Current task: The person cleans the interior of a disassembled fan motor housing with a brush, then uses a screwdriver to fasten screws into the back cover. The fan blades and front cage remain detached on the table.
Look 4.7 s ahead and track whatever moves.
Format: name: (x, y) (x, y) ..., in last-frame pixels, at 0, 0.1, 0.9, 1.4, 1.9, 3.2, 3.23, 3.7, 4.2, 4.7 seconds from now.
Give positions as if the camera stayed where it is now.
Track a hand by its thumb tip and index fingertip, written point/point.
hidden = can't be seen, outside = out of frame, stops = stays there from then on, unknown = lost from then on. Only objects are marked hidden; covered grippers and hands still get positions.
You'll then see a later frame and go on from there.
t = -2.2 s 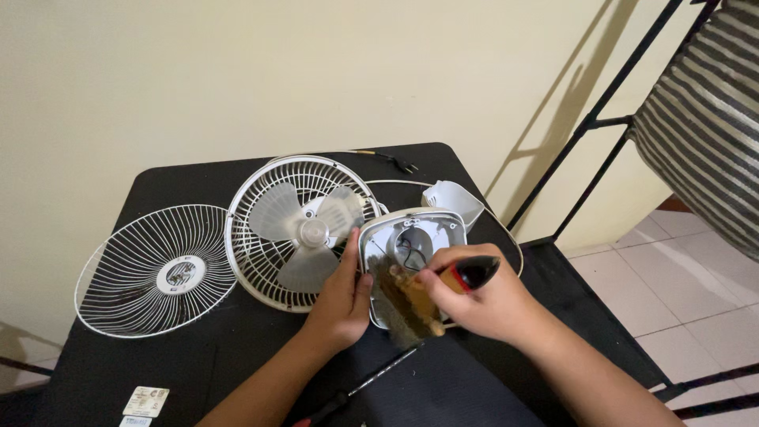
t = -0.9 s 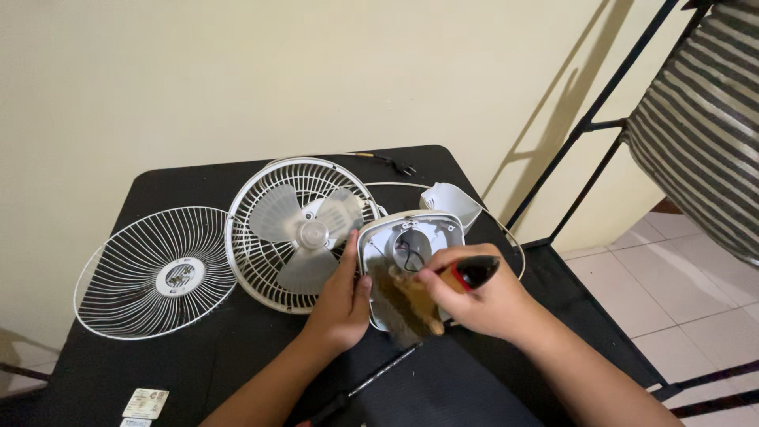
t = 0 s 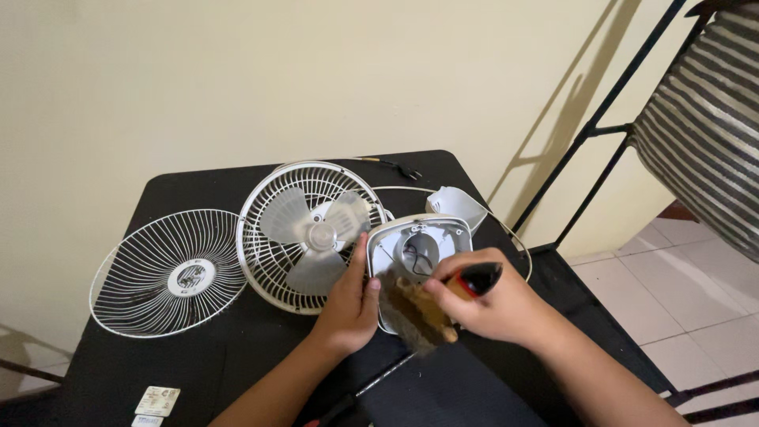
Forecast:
wide wooden paintbrush: (436, 302) (438, 302) (430, 302) (437, 300) (444, 296) (435, 302) (437, 303) (435, 298) (440, 273) (455, 268)
right hand: (430, 290)/(433, 290) (435, 284)/(438, 285) (427, 288)/(430, 288) (435, 286)/(435, 286) (445, 279)/(442, 279) (431, 285)/(434, 287) (432, 284)/(435, 285) (431, 281)/(436, 284) (449, 259)/(445, 263) (473, 250)/(464, 252)

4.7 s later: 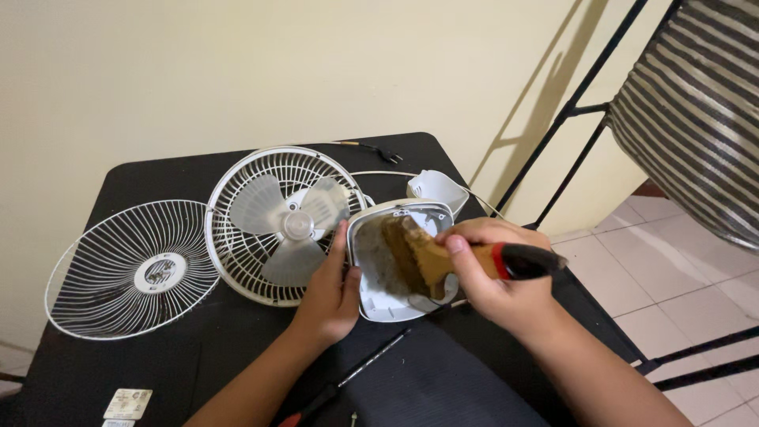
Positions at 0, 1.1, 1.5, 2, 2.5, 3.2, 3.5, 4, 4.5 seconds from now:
wide wooden paintbrush: (436, 257) (413, 265) (415, 267) (415, 281) (440, 259) (433, 265) (437, 264) (453, 257) (452, 251)
right hand: (455, 239)/(446, 240) (423, 253)/(421, 252) (423, 255)/(422, 256) (417, 264)/(419, 266) (448, 241)/(441, 243) (447, 244)/(443, 247) (446, 247)/(445, 248) (464, 236)/(459, 237) (463, 234)/(460, 233)

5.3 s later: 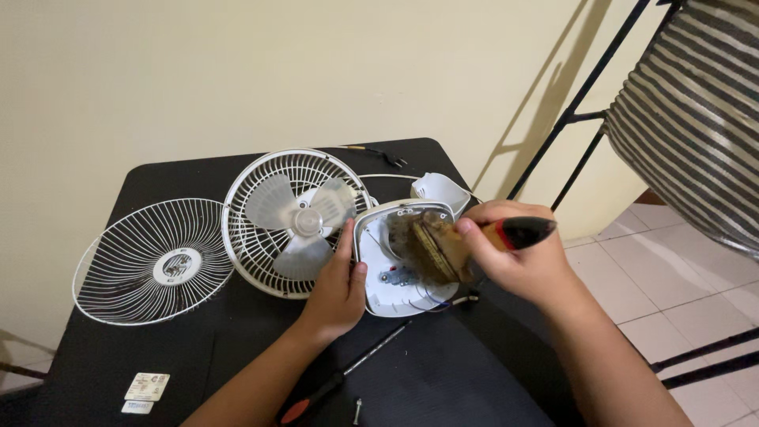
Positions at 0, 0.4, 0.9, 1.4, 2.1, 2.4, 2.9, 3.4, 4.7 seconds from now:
wide wooden paintbrush: (454, 244) (460, 242) (458, 255) (479, 264) (422, 281) (361, 291) (255, 338) (260, 347) (294, 367)
white power cord with black plug: (477, 198) (477, 198) (477, 198) (477, 198) (477, 198) (477, 198) (477, 198) (477, 198) (498, 212)
left hand: (363, 263)/(347, 219) (363, 265)/(348, 221) (364, 266)/(349, 221) (363, 266)/(348, 222) (356, 262)/(351, 243) (313, 293)/(270, 227) (211, 320)/(213, 296) (236, 343)/(208, 311) (386, 328)/(341, 261)
right hand: (462, 227)/(461, 225) (471, 222)/(468, 222) (465, 233)/(467, 233) (471, 227)/(478, 232) (440, 235)/(444, 236) (417, 252)/(415, 254) (349, 342)/(332, 314) (343, 353)/(325, 323) (480, 310)/(471, 306)

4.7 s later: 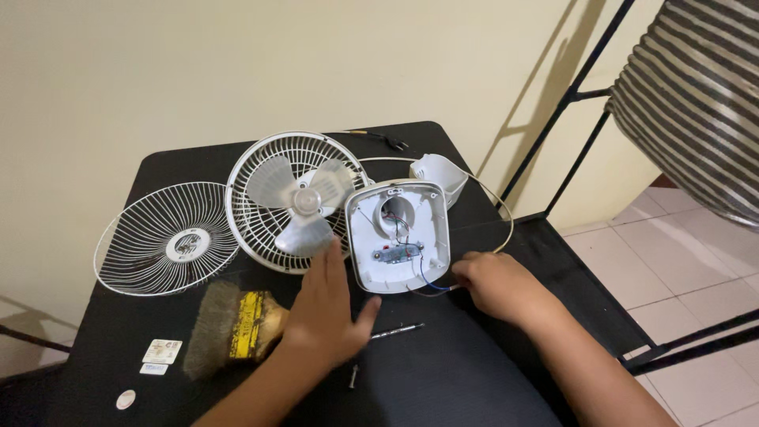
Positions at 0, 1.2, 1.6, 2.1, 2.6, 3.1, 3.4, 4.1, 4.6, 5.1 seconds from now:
white fan body with open base housing: (398, 236) (359, 263) (352, 268) (360, 264) (350, 264) stops
white power cord with black plug: (486, 187) (473, 200) (467, 203) (465, 206) (461, 208) (462, 209) (466, 208) (469, 210) (463, 211) (459, 211)
left hand: (375, 300)/(331, 236) (326, 236)/(327, 213) (318, 242)/(326, 218) (354, 262)/(337, 215) (375, 300)/(377, 290) (375, 300)/(385, 265) (381, 296)/(394, 266) (364, 289)/(367, 265) (372, 289)/(373, 265) (386, 308)/(388, 286)
right hand: (471, 286)/(462, 282) (432, 288)/(423, 278) (419, 289)/(419, 285) (411, 288)/(423, 283) (413, 287)/(416, 276) (422, 277)/(419, 268) (436, 274)/(433, 266) (423, 285)/(433, 283) (418, 276)/(425, 275) (403, 288)/(409, 273)

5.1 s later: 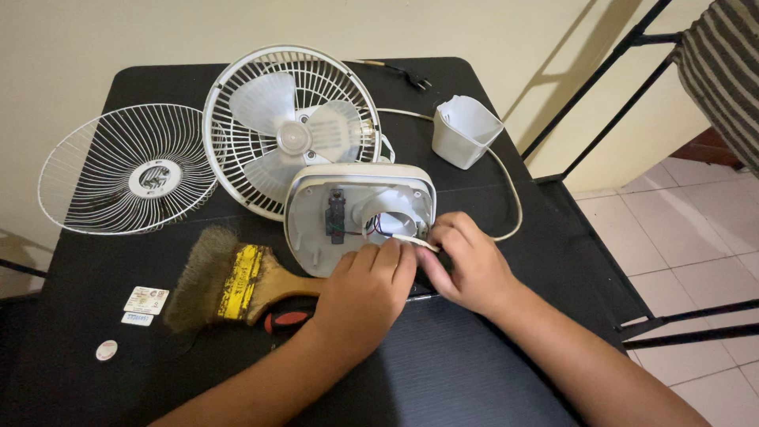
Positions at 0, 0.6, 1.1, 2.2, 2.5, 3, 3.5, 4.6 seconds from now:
left hand: (400, 275)/(403, 249) (401, 255)/(410, 233) (404, 253)/(415, 232) (409, 250)/(417, 224) (422, 239)/(420, 227) (418, 236)/(413, 232) stops
right hand: (420, 253)/(431, 237) (435, 247)/(438, 238) (441, 238)/(442, 231) (438, 235)/(440, 230) stops

